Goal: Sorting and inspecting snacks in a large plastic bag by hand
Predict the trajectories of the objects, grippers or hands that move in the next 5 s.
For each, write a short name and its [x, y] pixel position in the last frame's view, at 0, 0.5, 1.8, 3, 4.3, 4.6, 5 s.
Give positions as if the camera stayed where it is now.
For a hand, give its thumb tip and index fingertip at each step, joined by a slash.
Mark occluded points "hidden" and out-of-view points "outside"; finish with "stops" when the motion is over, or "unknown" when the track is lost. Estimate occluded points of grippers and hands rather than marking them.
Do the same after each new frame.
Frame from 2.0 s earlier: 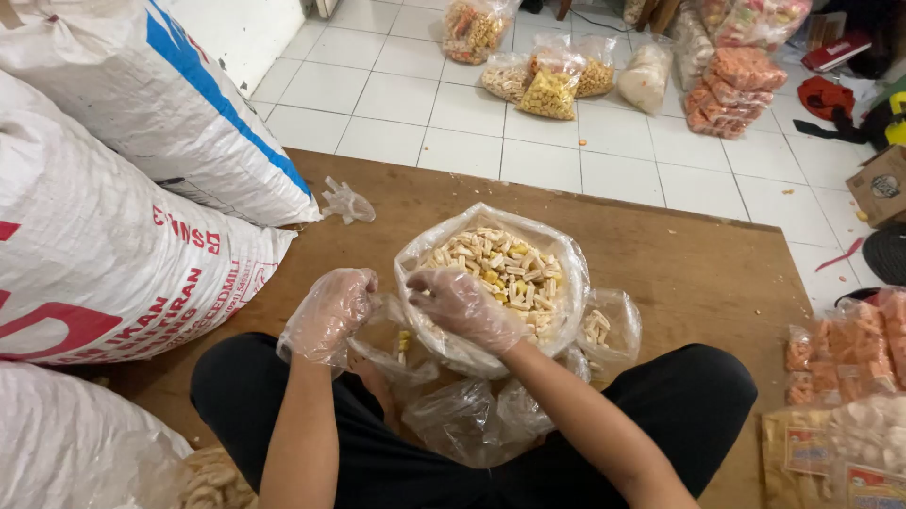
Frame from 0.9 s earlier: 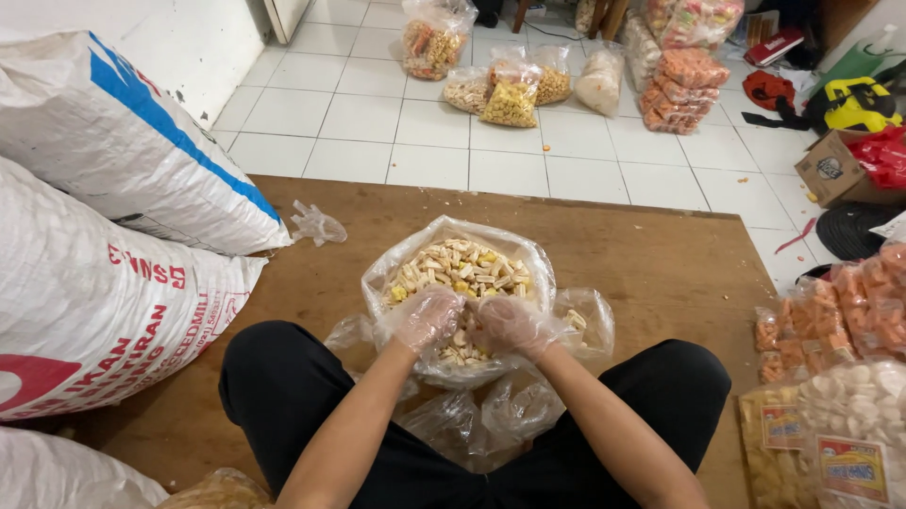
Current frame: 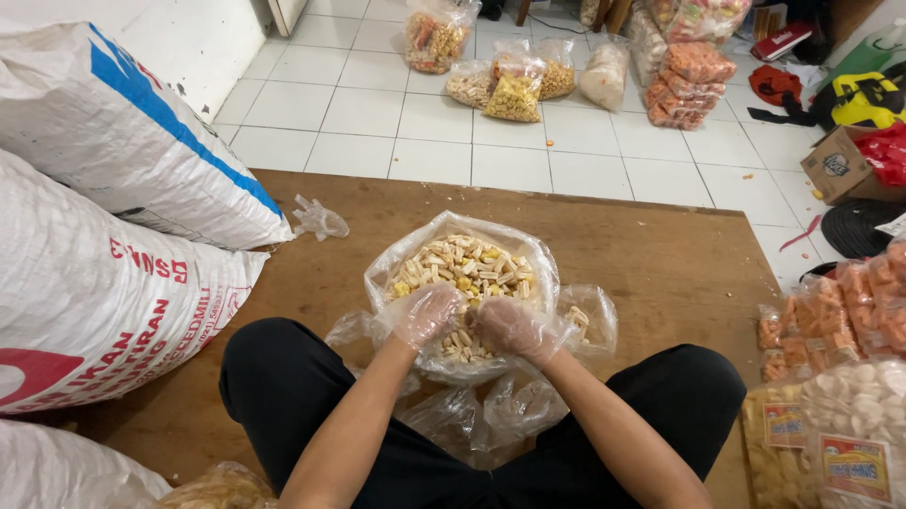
pale snack piece: hidden hidden [465, 285] [336, 312] hidden hidden hidden
left hand: [455, 309]/[446, 321] [466, 300]/[468, 317] [467, 291]/[455, 300] [329, 307]/[342, 311] [299, 315]/[329, 312] [312, 311]/[341, 304] [391, 294]/[419, 285]
right hand: [475, 325]/[483, 317] [469, 310]/[467, 303] [464, 290]/[465, 282] [355, 318]/[363, 303] [358, 332]/[363, 315] [388, 320]/[391, 308] [477, 323]/[485, 316]

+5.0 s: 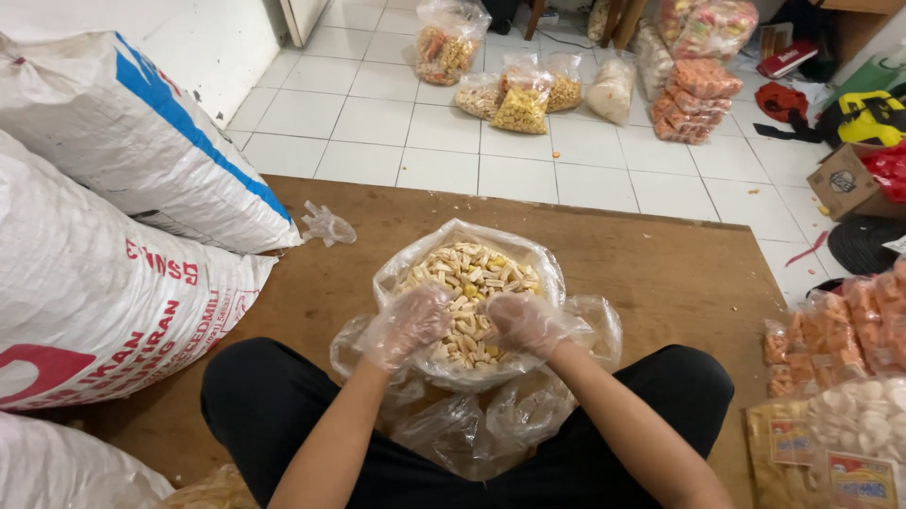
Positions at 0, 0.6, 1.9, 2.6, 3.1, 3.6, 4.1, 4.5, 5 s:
pale snack piece: hidden hidden [487, 289] [419, 296] [361, 302] [352, 311] hidden hidden hidden
left hand: [398, 299]/[425, 290] [469, 340]/[468, 327] [488, 302]/[487, 302] [442, 282]/[446, 281] [353, 312]/[354, 313] [345, 318]/[345, 325] [371, 307]/[370, 317] [465, 295]/[464, 308] [472, 321]/[472, 315]
right hand: [484, 327]/[492, 321] [499, 326]/[499, 327] [486, 301]/[487, 290] [487, 288]/[484, 286] [398, 326]/[404, 315] [361, 337]/[366, 323] [450, 314]/[459, 298] [468, 343]/[471, 307] [485, 322]/[492, 335]

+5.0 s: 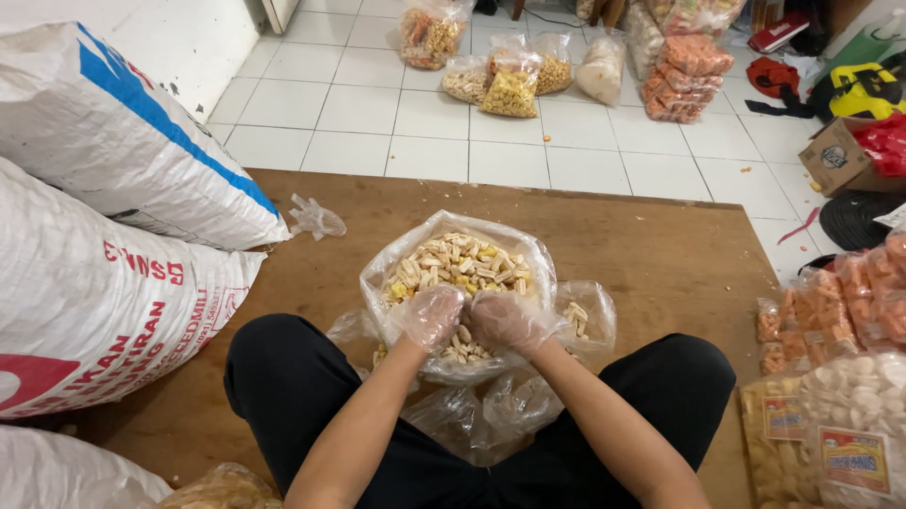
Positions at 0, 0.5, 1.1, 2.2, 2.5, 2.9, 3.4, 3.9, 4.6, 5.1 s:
pale snack piece: hidden hidden hidden hidden [480, 274] [472, 279] [430, 282] [380, 286] [347, 301] [480, 267]
left hand: [461, 312]/[461, 306] [460, 310]/[465, 304] [458, 297]/[456, 304] [468, 308]/[459, 304] [496, 291]/[492, 276] [478, 285]/[473, 283] [446, 269]/[442, 278] [387, 294]/[383, 292] [365, 303]/[356, 301] [486, 277]/[475, 273]
right hand: [470, 315]/[478, 328] [472, 324]/[469, 317] [459, 319]/[457, 302] [466, 299]/[465, 291] [484, 281]/[478, 268] [489, 277]/[486, 264] [478, 280]/[479, 272] [443, 296]/[445, 284] [395, 313]/[395, 306] [500, 268]/[502, 257]

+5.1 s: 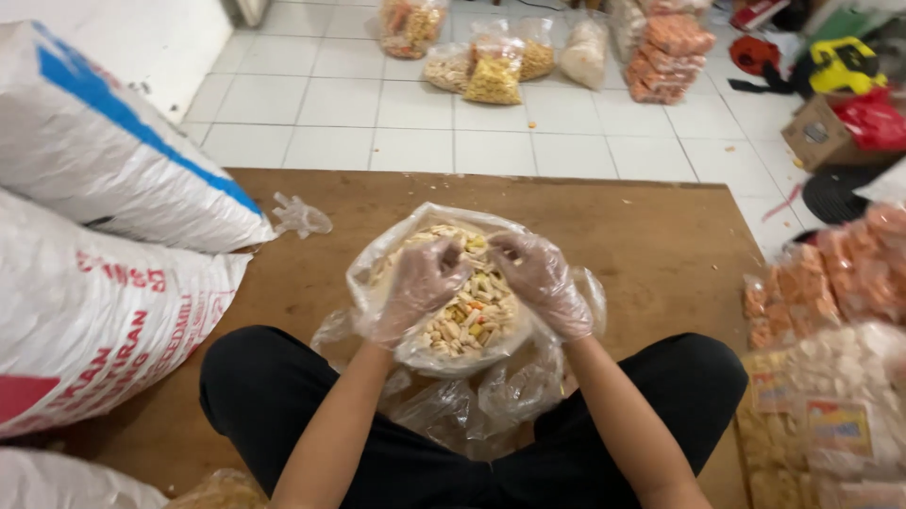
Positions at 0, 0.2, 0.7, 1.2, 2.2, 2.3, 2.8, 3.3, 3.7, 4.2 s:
pale snack piece: [466, 256] [538, 246] [606, 253] hidden hidden hidden hidden hidden hidden hidden
left hand: [473, 266]/[461, 262] [545, 253]/[540, 254] [602, 259]/[593, 262] [568, 243]/[567, 247] [444, 320]/[441, 316] [449, 320]/[443, 318] [437, 311]/[439, 318] [425, 290]/[419, 299] [440, 308]/[443, 308] [434, 292]/[436, 283]
right hand: [487, 255]/[488, 245] [561, 248]/[564, 239] [620, 261]/[626, 247] [617, 250]/[617, 240] [446, 320]/[456, 314] [446, 320]/[456, 316] [448, 323]/[459, 321] [451, 322]/[458, 311] [464, 315]/[467, 307] [464, 292]/[459, 296]

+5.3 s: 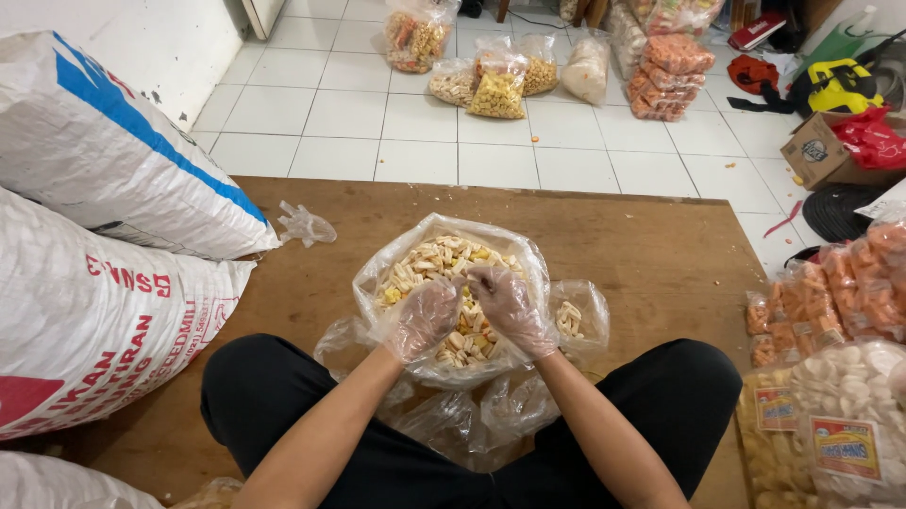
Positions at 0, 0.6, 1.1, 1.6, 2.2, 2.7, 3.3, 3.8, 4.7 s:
pale snack piece: [469, 279] hidden hidden hidden [466, 278] [550, 262] hidden hidden hidden
left hand: [452, 308]/[452, 305] [448, 297]/[445, 293] [442, 293]/[444, 291] [442, 291]/[449, 295] [448, 295]/[453, 301] [554, 263]/[544, 265] [604, 261]/[597, 256] [505, 262]/[505, 250] [430, 298]/[417, 303]
right hand: [466, 287]/[463, 277] [459, 282]/[460, 278] [471, 280]/[472, 273] [474, 282]/[466, 277] [480, 286]/[474, 281] [579, 262]/[582, 259] [634, 263]/[637, 256] [527, 271]/[529, 260] [466, 289]/[469, 280]

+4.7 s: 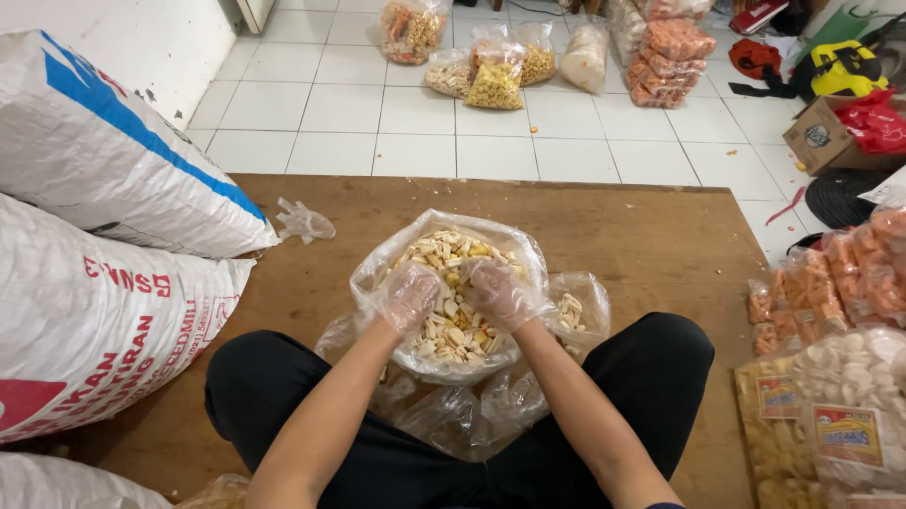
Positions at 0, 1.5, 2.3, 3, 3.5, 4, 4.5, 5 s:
pale snack piece: hidden hidden hidden hidden [488, 266] [533, 256] [608, 246] [633, 253]
left hand: [428, 294]/[415, 300] [468, 272]/[464, 279] [459, 270]/[457, 277] [463, 269]/[464, 282] [471, 278]/[464, 281] [489, 266]/[492, 266] [579, 243]/[579, 249] [605, 249]/[604, 259]
right hand: [464, 283]/[468, 275] [473, 277]/[467, 265] [484, 271]/[478, 268] [470, 273]/[466, 266] [482, 275]/[483, 259] [524, 268]/[532, 254] [604, 251]/[605, 242] [630, 256]/[635, 261]

